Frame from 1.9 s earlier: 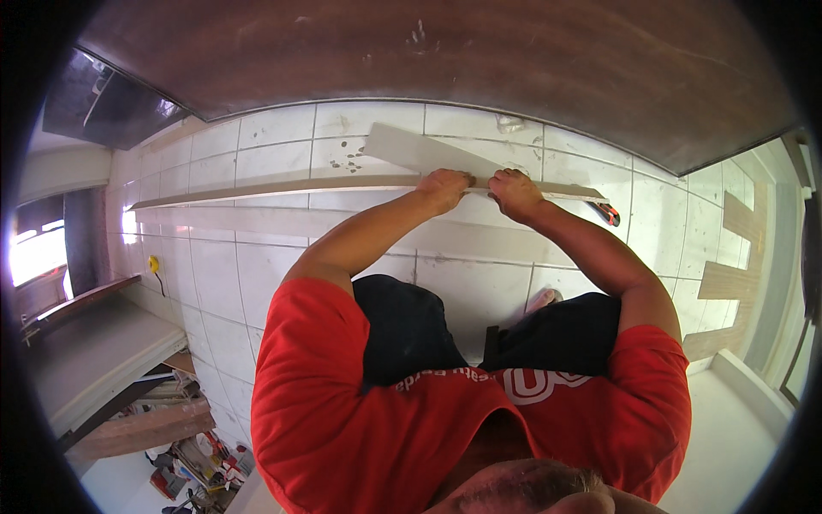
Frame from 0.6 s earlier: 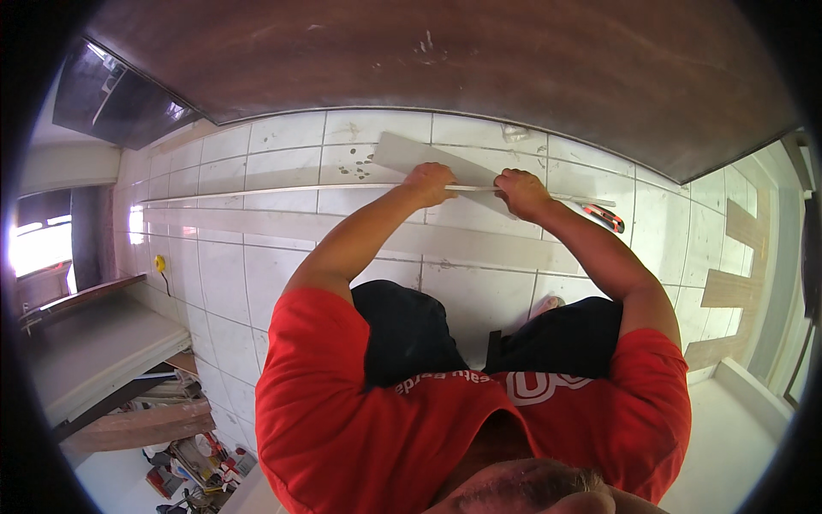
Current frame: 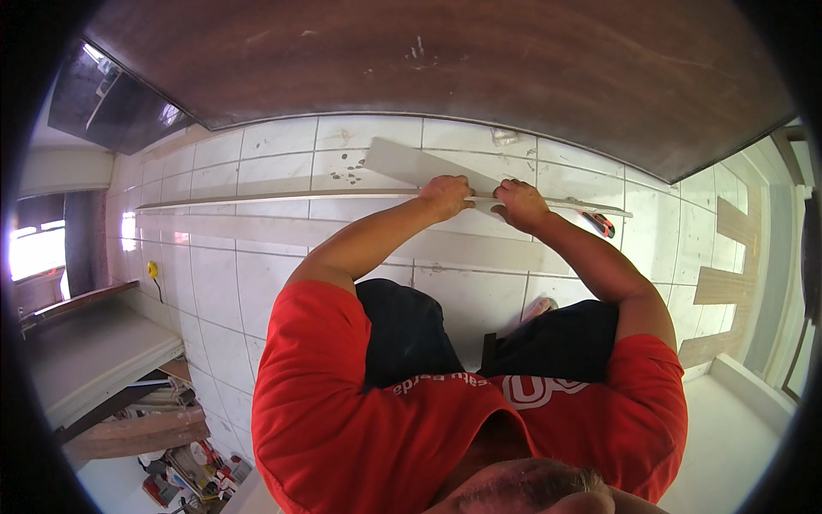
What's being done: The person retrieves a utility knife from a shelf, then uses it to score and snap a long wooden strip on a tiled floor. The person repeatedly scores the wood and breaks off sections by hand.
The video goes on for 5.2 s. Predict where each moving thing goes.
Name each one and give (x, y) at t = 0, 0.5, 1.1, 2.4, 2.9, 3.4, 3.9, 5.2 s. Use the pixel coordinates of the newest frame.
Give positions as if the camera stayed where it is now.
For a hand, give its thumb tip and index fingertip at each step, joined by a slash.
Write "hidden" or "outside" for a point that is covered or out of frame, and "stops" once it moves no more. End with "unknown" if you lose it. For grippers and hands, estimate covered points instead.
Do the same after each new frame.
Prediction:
long wooden strip: (389, 194) (387, 199) (387, 210) (402, 184) (386, 177) (383, 179) (391, 176) (365, 191)
red and black utility knife: (597, 222) (597, 222) (597, 222) (597, 222) (590, 232) (589, 237) (593, 237) (488, 193)
left hand: (472, 207)/(470, 197) (472, 216)/(469, 209) (470, 236)/(467, 228) (473, 192)/(475, 186) (452, 175)/(451, 162) (445, 184)/(443, 167) (434, 184)/(445, 175) (413, 209)/(430, 173)
right hand: (496, 212)/(500, 201) (502, 217)/(497, 211) (499, 234)/(497, 233) (547, 188)/(545, 182) (591, 237)/(586, 221) (583, 243)/(585, 231) (570, 235)/(569, 230) (495, 202)/(491, 200)

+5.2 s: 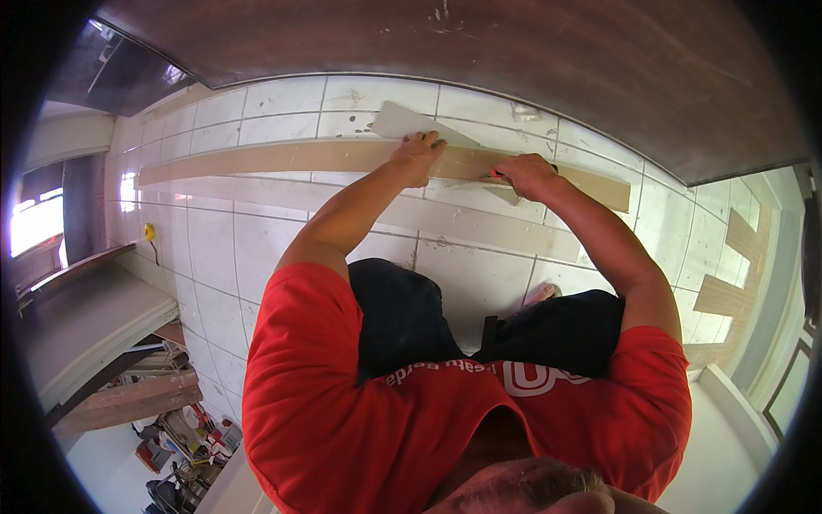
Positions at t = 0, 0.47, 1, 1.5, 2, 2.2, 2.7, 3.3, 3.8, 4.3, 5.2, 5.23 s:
red and black utility knife: (507, 172) (524, 174) (529, 179) (542, 181) (555, 185) (578, 187) (635, 207) (599, 197) (611, 200) (647, 216) (683, 225) (682, 226)
right hand: (508, 179)/(505, 176) (528, 180)/(522, 178) (530, 184)/(524, 181) (543, 186)/(535, 184) (559, 189)/(549, 184) (584, 194)/(575, 190) (634, 212)/(630, 206) (601, 202)/(588, 195) (618, 207)/(605, 199) (643, 220)/(641, 214) (674, 228)/(675, 218) (671, 230)/(676, 219)

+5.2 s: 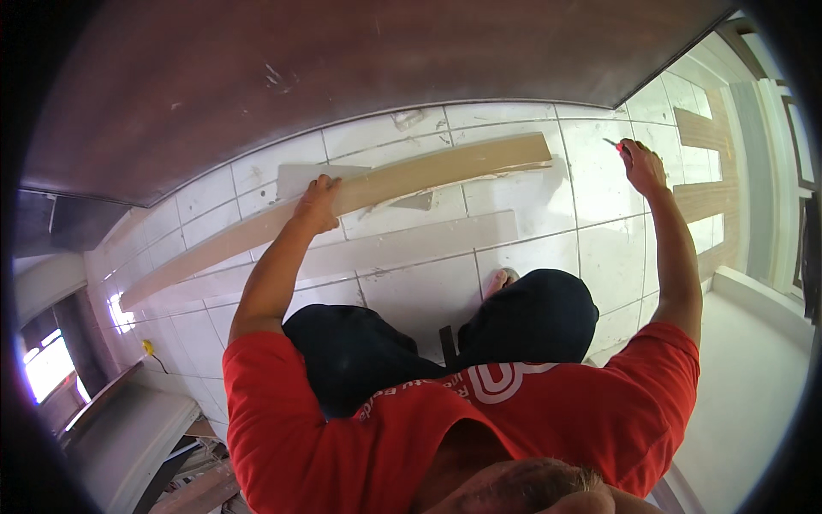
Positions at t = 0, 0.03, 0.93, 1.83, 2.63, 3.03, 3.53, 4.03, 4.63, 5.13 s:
long wooden strip: (298, 213) (295, 211) (297, 199) (299, 203) (296, 195) (289, 193) (282, 198) (310, 192) (315, 211) (318, 205)
red and black utility knife: (623, 149) (621, 151) (458, 141) (461, 149) (489, 105) (471, 193) (401, 229) (449, 155) (456, 125) (455, 139)
left hand: (332, 221)/(339, 180) (331, 219)/(340, 178) (354, 182)/(355, 174) (358, 187)/(362, 178) (355, 182)/(354, 171) (340, 178)/(328, 164) (336, 180)/(324, 164) (380, 178)/(370, 171) (382, 201)/(379, 187) (384, 195)/(383, 182)
right hand: (618, 155)/(615, 145) (615, 159)/(616, 146) (457, 163)/(459, 143) (460, 158)/(462, 152) (492, 117)/(493, 105) (478, 211)/(473, 196) (403, 243)/(402, 229) (440, 172)/(434, 145) (449, 130)/(455, 125) (450, 140)/(448, 133)

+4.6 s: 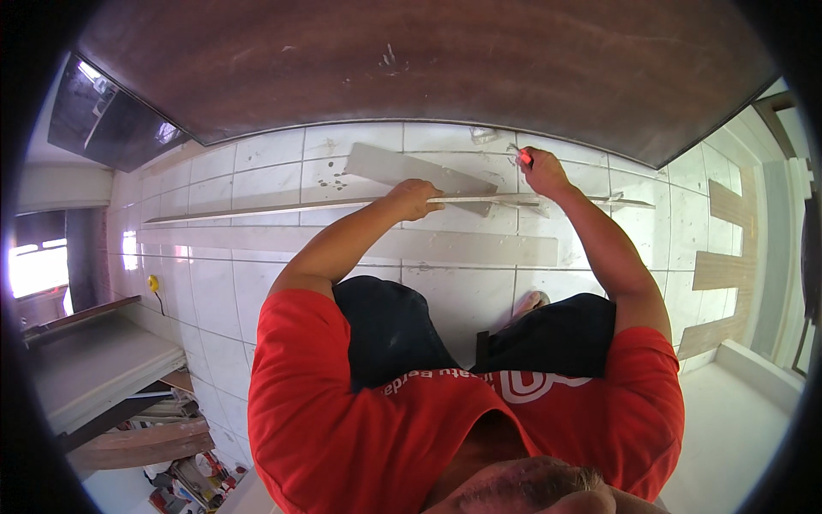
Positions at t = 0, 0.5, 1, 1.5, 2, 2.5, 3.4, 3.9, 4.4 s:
red and black utility knife: (525, 157) (524, 168) (542, 183) (540, 180) (543, 174) (552, 185) (526, 203) stops
left hand: (444, 208)/(443, 196) (447, 203)/(447, 192) (450, 203)/(448, 192) (450, 198)/(446, 190) (451, 194)/(448, 184) (432, 211)/(450, 183) (432, 221)/(441, 181) stops
right hand: (520, 159)/(524, 157) (519, 168)/(518, 162) (541, 200)/(546, 193) (538, 192)/(542, 186) (540, 186)/(544, 179) (545, 193)/(552, 188) (524, 210)/(525, 203) (525, 208)/(525, 204) (531, 210)/(530, 209)

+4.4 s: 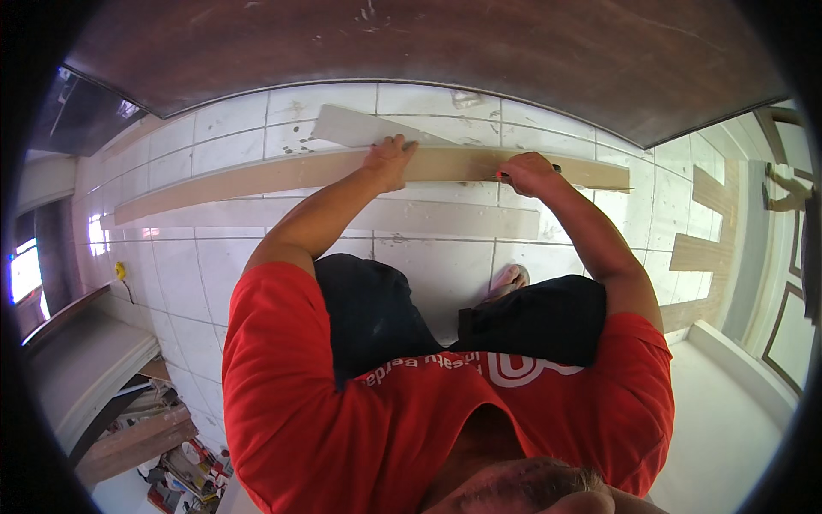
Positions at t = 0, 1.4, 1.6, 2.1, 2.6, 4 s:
long wooden strip: (356, 167) (356, 163) (354, 164) (353, 158) (359, 163) (376, 170)
red and black utility knife: (507, 175) (548, 175) (548, 175) (552, 183) (499, 181) (493, 227)
thin wood sliver: hidden hidden hidden (519, 174) (476, 132) (476, 132)
left hand: (400, 184)/(413, 144) (400, 185)/(413, 142) (396, 182)/(411, 143) (394, 179)/(410, 143) (421, 178)/(429, 161) (435, 181)/(437, 173)
right hand: (510, 180)/(508, 178) (550, 181)/(553, 179) (550, 182)/(552, 179) (541, 194)/(550, 186) (495, 187)/(496, 168) (503, 183)/(508, 179)

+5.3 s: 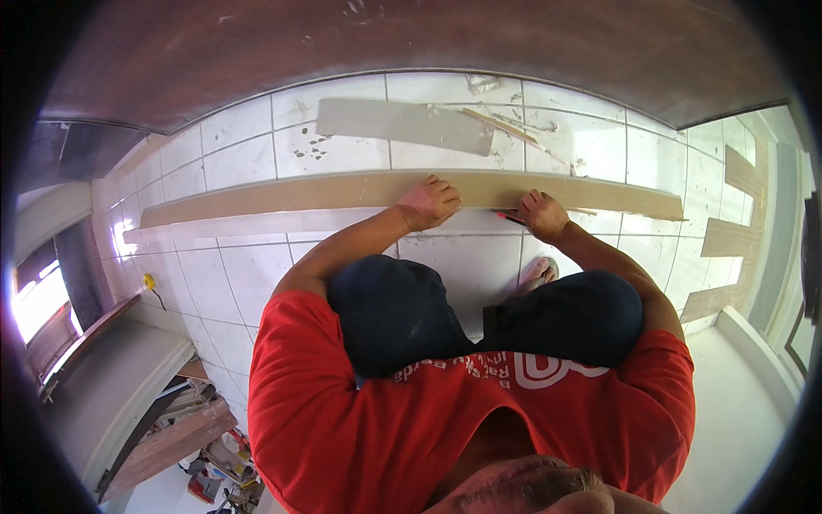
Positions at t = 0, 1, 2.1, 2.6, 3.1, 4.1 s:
long wooden strip: (385, 189) (389, 169) (406, 170) (403, 168) stops
left hand: (454, 211)/(454, 205) (457, 183)/(460, 171) (460, 178)/(471, 159) stops
right hand: (524, 218)/(525, 213) (500, 188)/(503, 177) (504, 183)/(504, 183) (505, 183)/(504, 182) (513, 182)/(519, 176) (522, 176)/(521, 174)

